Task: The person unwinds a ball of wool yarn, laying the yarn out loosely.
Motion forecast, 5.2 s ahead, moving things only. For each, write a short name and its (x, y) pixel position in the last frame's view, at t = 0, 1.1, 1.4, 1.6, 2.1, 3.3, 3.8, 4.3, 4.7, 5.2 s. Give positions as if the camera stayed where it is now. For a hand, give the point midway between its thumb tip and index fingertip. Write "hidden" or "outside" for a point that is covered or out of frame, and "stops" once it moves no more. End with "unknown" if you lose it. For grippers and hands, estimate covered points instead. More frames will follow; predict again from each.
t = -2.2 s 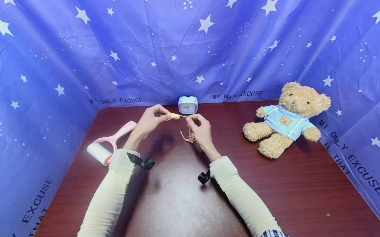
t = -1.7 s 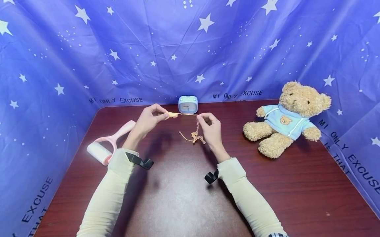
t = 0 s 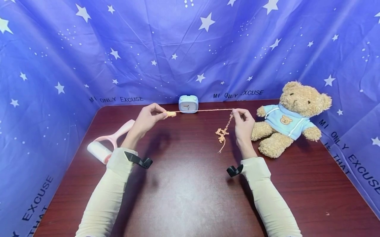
small ball of orange yarn: (171, 114) (168, 113) (167, 112) (166, 111) (164, 110) (175, 114) (177, 114) (177, 116) (175, 117) (173, 115)
left hand: (169, 113) (166, 112) (165, 112) (163, 111) (161, 110) (174, 113) (174, 114) (175, 115) (173, 115) (170, 114)
right hand: (237, 110) (245, 111) (246, 111) (247, 112) (245, 116) (209, 122) (185, 123) (182, 122) (195, 117) (207, 116)

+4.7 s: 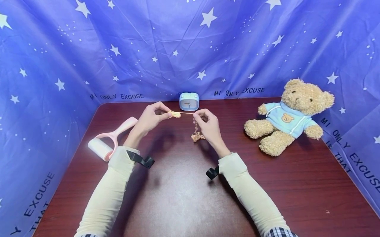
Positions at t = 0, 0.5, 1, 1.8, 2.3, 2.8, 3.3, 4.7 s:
small ball of orange yarn: (176, 115) (174, 113) (170, 112) (166, 110) (165, 110) (156, 107) (158, 107) (168, 108)
left hand: (173, 113) (171, 112) (168, 111) (164, 109) (165, 107) (159, 106) (159, 105) (171, 107)
right hand: (196, 114) (208, 114) (224, 112) (242, 110) (242, 111) (240, 113) (235, 120) (197, 119)

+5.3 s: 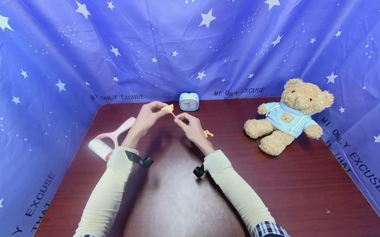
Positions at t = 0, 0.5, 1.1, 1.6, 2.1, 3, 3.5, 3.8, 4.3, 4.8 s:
small ball of orange yarn: (169, 108) (168, 109) (170, 117) (165, 113) (162, 113) (152, 106) (148, 105) (146, 104) (153, 106) (159, 109)
left hand: (172, 108) (171, 108) (172, 114) (166, 111) (165, 110) (154, 105) (149, 103) (147, 102) (156, 104) (160, 106)
right hand: (177, 119) (194, 111) (206, 105) (221, 104) (228, 105) (240, 103) (244, 103) (241, 104) (223, 120) (218, 125)

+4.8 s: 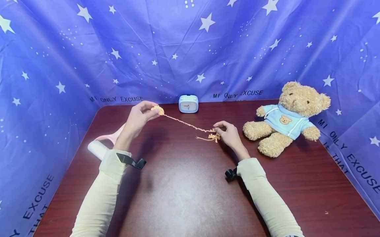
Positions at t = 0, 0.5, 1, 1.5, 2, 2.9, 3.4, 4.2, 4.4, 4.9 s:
small ball of orange yarn: (159, 111) (162, 111) (164, 112) (163, 113) (165, 119) (158, 113) (157, 110) (153, 109) (149, 108) (147, 106)
left hand: (160, 108) (164, 109) (166, 109) (166, 111) (170, 118) (163, 110) (159, 107) (154, 103) (150, 101) (146, 102)
right hand: (217, 127) (207, 122) (182, 124) (181, 121) (201, 111) (224, 106) (232, 105) (238, 104) (239, 104) (241, 105)

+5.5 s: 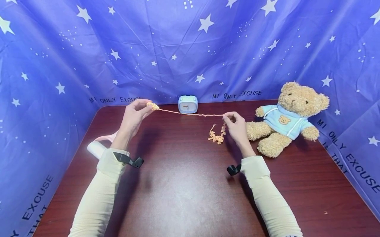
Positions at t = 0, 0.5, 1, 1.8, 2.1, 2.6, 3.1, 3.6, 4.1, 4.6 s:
small ball of orange yarn: (153, 106) (161, 113) (166, 115) (167, 121) (167, 121) (163, 115) (159, 115) (152, 111) (150, 108) (155, 109)
left hand: (154, 104) (162, 110) (168, 113) (170, 119) (172, 120) (165, 114) (161, 110) (151, 106) (150, 104) (156, 109)
right hand: (227, 116) (216, 129) (197, 123) (202, 114) (213, 109) (224, 108) (236, 106) (245, 105) (245, 108) (227, 121)

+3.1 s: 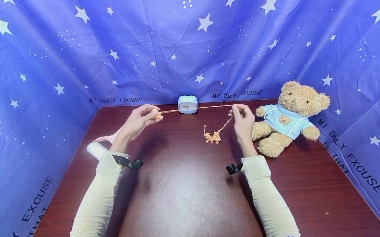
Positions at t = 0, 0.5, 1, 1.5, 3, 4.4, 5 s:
small ball of orange yarn: (159, 116) (151, 112) (149, 109) (155, 109) (165, 111) (163, 113) (161, 114)
left hand: (160, 110) (150, 106) (150, 104) (155, 109) (167, 111) stops
right hand: (236, 106) (245, 105) (245, 108) (227, 121) (197, 123) (208, 109) (228, 102)

